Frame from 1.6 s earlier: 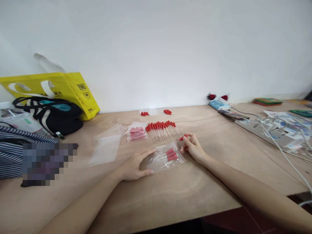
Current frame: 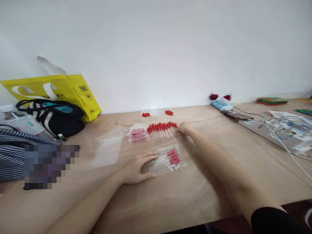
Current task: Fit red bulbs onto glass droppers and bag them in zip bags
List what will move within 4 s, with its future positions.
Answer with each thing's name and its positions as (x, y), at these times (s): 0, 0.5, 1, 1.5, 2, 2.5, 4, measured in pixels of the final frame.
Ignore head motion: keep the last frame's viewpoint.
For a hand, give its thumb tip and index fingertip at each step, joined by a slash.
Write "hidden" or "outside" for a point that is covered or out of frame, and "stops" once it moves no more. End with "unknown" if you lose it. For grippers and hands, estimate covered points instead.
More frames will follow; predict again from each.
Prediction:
glass dropper with red bulb: (177, 129) (189, 139) (180, 144) (173, 147) (171, 149) (168, 153) (165, 153)
right hand: (175, 130)/(176, 127) (187, 138)/(193, 129) (184, 138)/(187, 138) (180, 142)/(180, 145) (175, 144)/(173, 146) (174, 148)/(174, 148) (174, 150)/(172, 153)

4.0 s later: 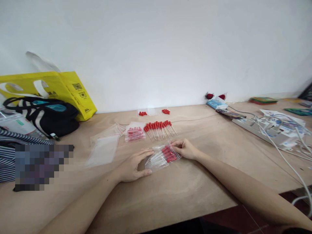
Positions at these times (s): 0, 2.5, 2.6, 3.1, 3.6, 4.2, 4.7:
clear zip bag: (162, 157) (188, 127) stops
clear zip bag: (102, 151) (159, 158) (159, 158) (159, 157) (159, 156) (160, 156) (162, 154)
glass dropper with red bulb: (172, 127) (173, 122) (177, 120) (178, 139) (166, 152) (163, 158) (163, 158)
left hand: (152, 172)/(155, 153) (157, 172)/(162, 156) (154, 169)/(159, 155) unknown
right hand: (170, 148)/(169, 151) (174, 127)/(175, 119) (176, 127)/(177, 117) (176, 138)/(182, 128) (172, 146)/(171, 144) (168, 158)/(171, 155) (171, 155)/(171, 159)

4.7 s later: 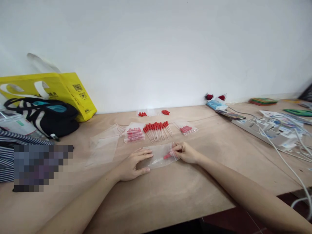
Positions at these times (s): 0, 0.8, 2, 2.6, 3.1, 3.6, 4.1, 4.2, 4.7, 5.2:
glass dropper with red bulb: (169, 128) (169, 128) (178, 141) (166, 153) (165, 153) (169, 151) (169, 154) (169, 154) (168, 155) (166, 158)
left hand: (149, 170)/(154, 157) (148, 165)/(154, 158) (150, 169)/(154, 156) (151, 169)/(155, 154) (151, 168)/(155, 154) (150, 164)/(156, 157) stops
right hand: (170, 156)/(171, 160) (168, 128)/(169, 126) (180, 138)/(184, 136) (169, 152)/(169, 150) (168, 157)/(167, 153) (174, 154)/(170, 149) (176, 157)/(174, 150) (174, 158)/(173, 150) (174, 156)/(169, 154) (171, 152)/(178, 157)

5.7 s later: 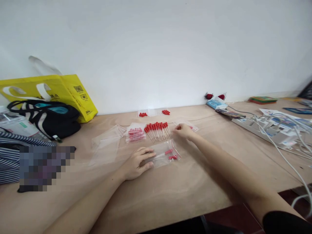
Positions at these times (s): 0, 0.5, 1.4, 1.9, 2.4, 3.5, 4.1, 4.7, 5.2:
glass dropper with red bulb: (168, 129) (168, 124) (171, 149) (166, 152) (165, 155) hidden hidden hidden hidden
glass dropper with red bulb: hidden hidden hidden hidden (168, 130) (175, 127) (178, 141) (167, 149) (164, 151)
right hand: (173, 132)/(175, 131) (167, 126)/(169, 122) (172, 148)/(172, 148) (170, 148)/(173, 148) (171, 146)/(174, 154) (173, 126)/(176, 120) (183, 136)/(184, 134) (171, 146)/(171, 145) (173, 138)/(175, 138)

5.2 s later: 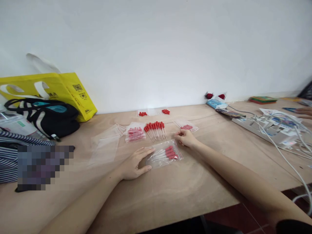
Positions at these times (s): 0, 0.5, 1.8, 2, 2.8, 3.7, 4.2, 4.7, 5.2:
clear zip bag: (164, 155) (164, 155) (164, 155) (164, 155) (164, 154) (164, 155) (177, 133) (183, 129) (187, 126)
clear zip bag: (103, 151) (103, 151) (103, 151) (103, 151) (103, 151) (103, 151) (103, 151) (105, 148) (104, 142)
glass dropper with red bulb: (164, 129) (163, 127) (170, 144) (167, 147) (163, 149) (163, 150) hidden hidden hidden
left hand: (150, 167)/(155, 151) (150, 168)/(156, 152) (150, 167)/(156, 151) (150, 167)/(155, 150) (150, 166)/(157, 153) (150, 167)/(157, 155) (144, 155)/(147, 144) (111, 141)/(110, 138) (108, 141)/(109, 143)
right hand: (172, 137)/(175, 137) (159, 123)/(161, 123) (174, 140)/(177, 140) (170, 142)/(173, 142) unknown

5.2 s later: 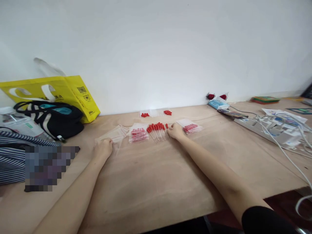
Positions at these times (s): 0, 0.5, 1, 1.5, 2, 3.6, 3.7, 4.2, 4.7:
clear zip bag: (108, 143) (109, 141) (158, 165) (158, 163) (165, 156) stops
glass dropper with red bulb: (168, 129) (178, 126) (184, 142) (178, 145) (177, 146) (164, 157) stops
glass dropper with red bulb: hidden hidden hidden hidden (166, 131) hidden (170, 128) (185, 136) (176, 142)
left hand: (111, 141)/(112, 144) (118, 136)/(119, 136) (155, 165)/(161, 160) (157, 172)/(159, 156) (160, 164)/(162, 151) (157, 168)/(162, 158) (157, 168)/(162, 158) (157, 165)/(161, 154) (157, 166)/(160, 151)
right hand: (168, 129)/(170, 129) (176, 132)/(178, 120) (183, 135)/(186, 132) (180, 140)/(182, 138) (181, 145)/(182, 142) unknown

